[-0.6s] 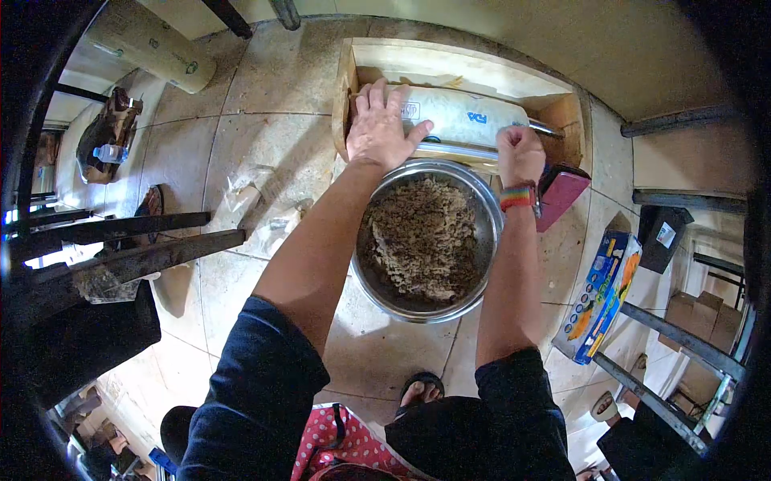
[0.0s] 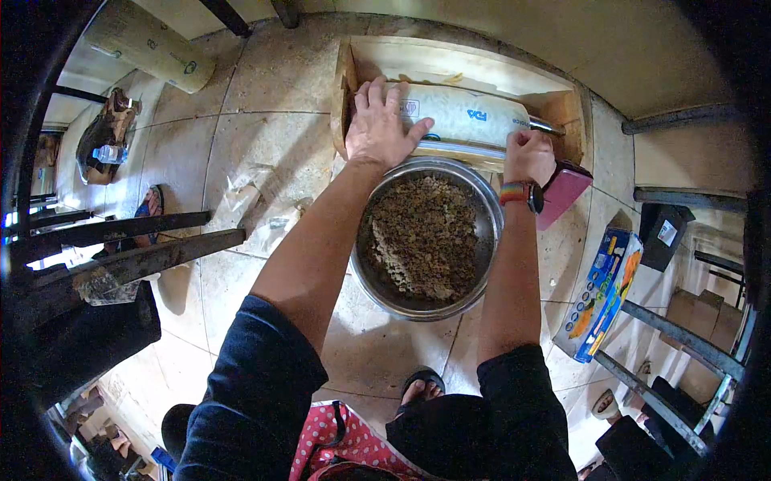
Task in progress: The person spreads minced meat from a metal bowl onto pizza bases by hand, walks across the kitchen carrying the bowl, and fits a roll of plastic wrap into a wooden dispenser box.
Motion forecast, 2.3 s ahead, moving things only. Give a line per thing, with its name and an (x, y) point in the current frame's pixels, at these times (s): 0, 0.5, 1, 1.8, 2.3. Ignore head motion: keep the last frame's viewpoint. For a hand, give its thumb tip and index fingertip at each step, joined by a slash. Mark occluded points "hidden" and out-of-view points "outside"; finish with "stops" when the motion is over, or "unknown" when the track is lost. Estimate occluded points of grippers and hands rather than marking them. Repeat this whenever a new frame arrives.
right hand: (515, 132)/(521, 137) (520, 123)/(524, 129) (515, 124)/(522, 135) (517, 125)/(522, 133) (524, 120)/(522, 123)

